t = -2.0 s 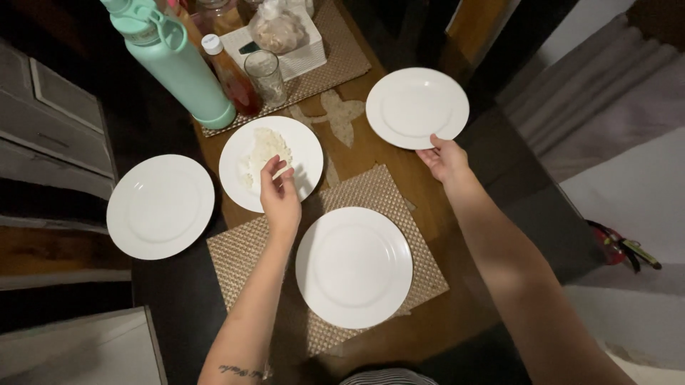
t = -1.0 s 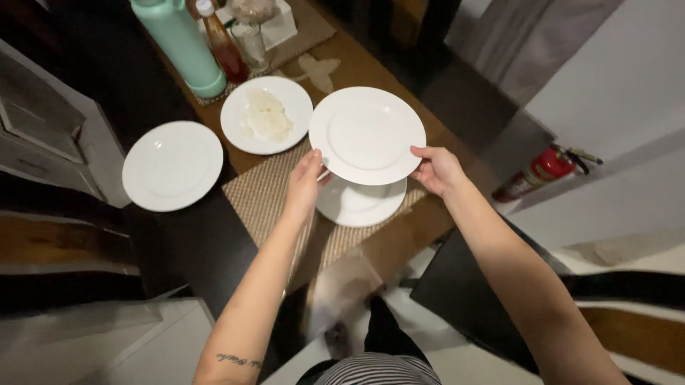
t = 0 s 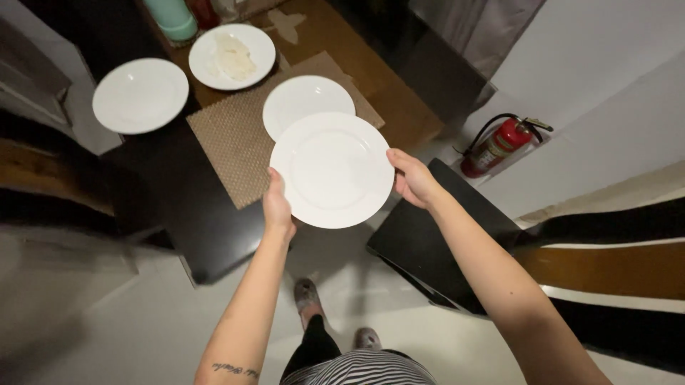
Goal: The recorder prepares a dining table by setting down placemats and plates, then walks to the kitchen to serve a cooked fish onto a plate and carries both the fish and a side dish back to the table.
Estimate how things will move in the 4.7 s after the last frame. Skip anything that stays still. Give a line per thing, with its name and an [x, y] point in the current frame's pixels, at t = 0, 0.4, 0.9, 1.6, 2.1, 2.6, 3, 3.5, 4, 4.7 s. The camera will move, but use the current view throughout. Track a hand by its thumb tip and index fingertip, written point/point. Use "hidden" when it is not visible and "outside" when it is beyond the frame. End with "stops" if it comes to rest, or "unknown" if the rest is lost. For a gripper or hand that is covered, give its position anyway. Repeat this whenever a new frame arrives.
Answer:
white dinner plate: [332, 170] [363, 222] [384, 287] outside outside outside outside outside outside outside
left hand: [270, 169]/[294, 164] [299, 226]/[320, 213] [318, 293]/[337, 274] outside outside outside outside outside outside outside
right hand: [390, 149]/[374, 154] [424, 188]/[402, 189] [447, 256]/[423, 251] [506, 377]/[474, 360] outside outside outside outside outside outside

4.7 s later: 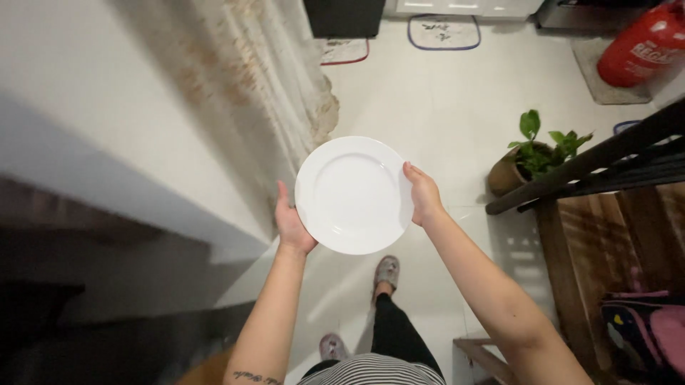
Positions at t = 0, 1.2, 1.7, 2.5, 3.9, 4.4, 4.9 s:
white dinner plate: [354, 195] [465, 19] outside outside outside outside outside
left hand: [277, 181]/[324, 174] outside/[442, 11] outside outside outside outside outside
right hand: [406, 164]/[393, 164] [514, 2]/[501, 13] outside outside outside outside outside

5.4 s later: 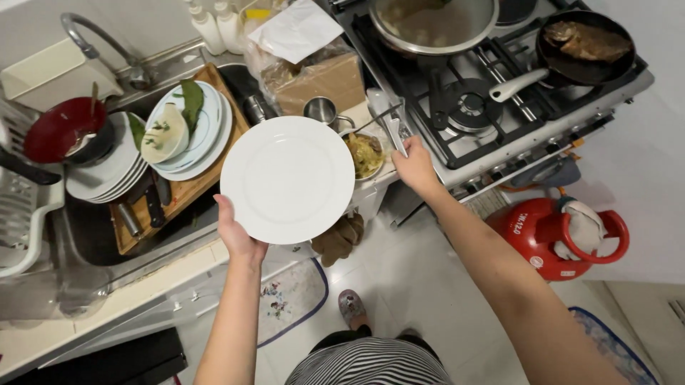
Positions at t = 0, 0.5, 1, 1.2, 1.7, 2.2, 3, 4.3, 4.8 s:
white dinner plate: [287, 180] [320, 191] [343, 211] [347, 214] [367, 217] [325, 217] [289, 191] [531, 131] [546, 109]
metal tongs: [390, 122] [426, 132] [444, 166] [442, 175] [442, 185] [404, 139] [388, 113] [675, 85] [658, 74]
left hand: [215, 195]/[244, 175] [250, 210]/[276, 186] [275, 236]/[298, 209] [279, 238]/[304, 210] [292, 222]/[323, 203] [248, 230]/[280, 206] [209, 205]/[245, 181] [473, 132]/[482, 114] [493, 100]/[496, 92]
right hand: [396, 152]/[405, 148] [436, 160]/[438, 149] [457, 171]/[447, 174] [453, 180]/[442, 176] [449, 194]/[440, 193] [420, 159]/[413, 159] [412, 120]/[387, 135] [664, 101]/[651, 110] [646, 83]/[631, 96]

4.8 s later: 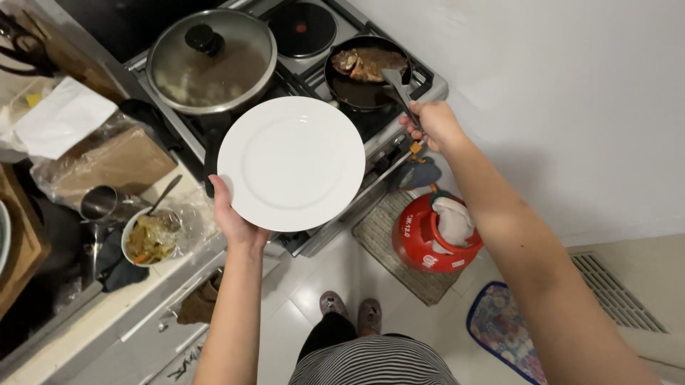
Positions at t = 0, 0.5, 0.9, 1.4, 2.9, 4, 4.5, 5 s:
white dinner plate: [291, 164] [287, 149] [286, 149] [290, 150] [302, 121] [289, 114] [272, 126] [272, 161]
metal tongs: [405, 98] [391, 82] [386, 77] [387, 66] [386, 79] [349, 117] [399, 83] [389, 95]
whole fried fish: [367, 64] [368, 63] [368, 62] [372, 49] [347, 54] [291, 105] [278, 115] [277, 148]
left hand: [210, 178]/[242, 156] [206, 155]/[242, 139] [204, 155]/[241, 138] [211, 157]/[247, 142] [237, 136]/[265, 121] [225, 147]/[258, 125] [207, 163]/[239, 139] [201, 204]/[230, 175]
right hand: [412, 102]/[407, 115] [405, 93]/[401, 103] [398, 86]/[392, 95] [401, 85]/[397, 93] [415, 99]/[409, 112] [387, 117]/[386, 135] [429, 90]/[422, 103] [403, 112]/[398, 114]

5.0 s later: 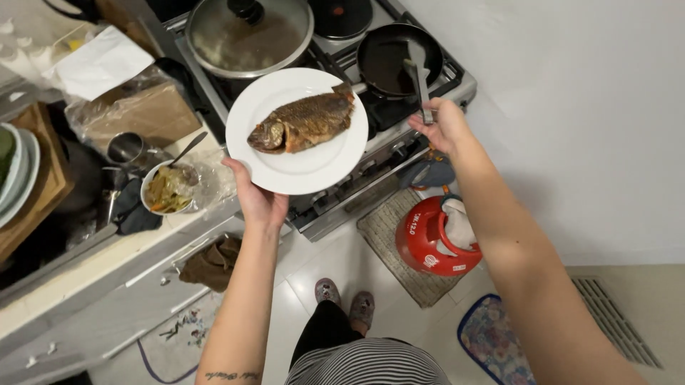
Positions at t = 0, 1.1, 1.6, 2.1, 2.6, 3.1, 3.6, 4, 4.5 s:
white dinner plate: [296, 130] [149, 262] [41, 322] [10, 338] [7, 341] outside [25, 328] [53, 323] [48, 326]
metal tongs: [421, 82] [379, 106] [379, 106] [379, 106] [379, 106] [379, 106] [379, 106] [379, 106] hidden
whole fried fish: [302, 121] [155, 254] [45, 311] [16, 327] [11, 329] outside [28, 317] [56, 312] [52, 316]
clear plastic wrap: [209, 176] [209, 176] [214, 181] [228, 170] [141, 140] [112, 133] [134, 136] stops
left hand: [224, 161]/[254, 139] [30, 318]/[90, 264] outside outside outside outside outside outside outside
right hand: [429, 106]/[424, 108] [287, 222]/[259, 213] [215, 204]/[216, 186] [222, 189]/[223, 185] [115, 182]/[107, 179] [95, 196]/[44, 161] [178, 180]/[154, 163] [197, 204]/[214, 151] [178, 222]/[194, 145]

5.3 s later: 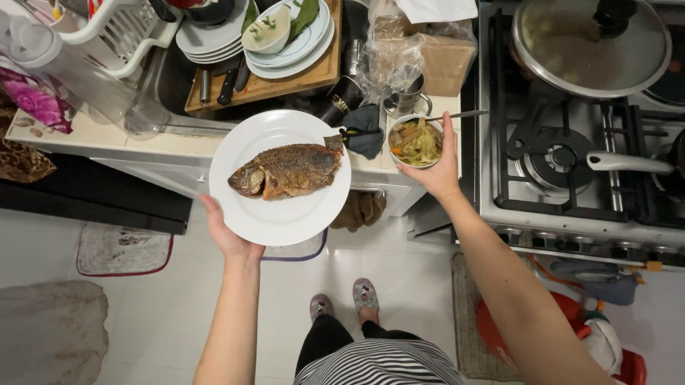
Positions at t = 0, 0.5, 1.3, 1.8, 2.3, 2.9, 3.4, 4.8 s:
white dinner plate: [279, 178] [278, 193] [200, 256] [88, 332] outside outside outside outside
whole fried fish: [287, 171] [284, 187] [207, 249] [96, 324] outside outside outside outside
bowl of vegetables with spoon: [415, 142] [398, 150] [245, 194] [112, 265] outside outside outside outside
left hand: [200, 197]/[231, 170] [201, 216]/[229, 187] [107, 284]/[149, 248] outside/[27, 331] outside outside outside outside
right hand: [399, 167]/[450, 112] [386, 183]/[429, 114] [243, 239]/[255, 148] [115, 312]/[100, 223] [2, 365]/outside outside outside outside

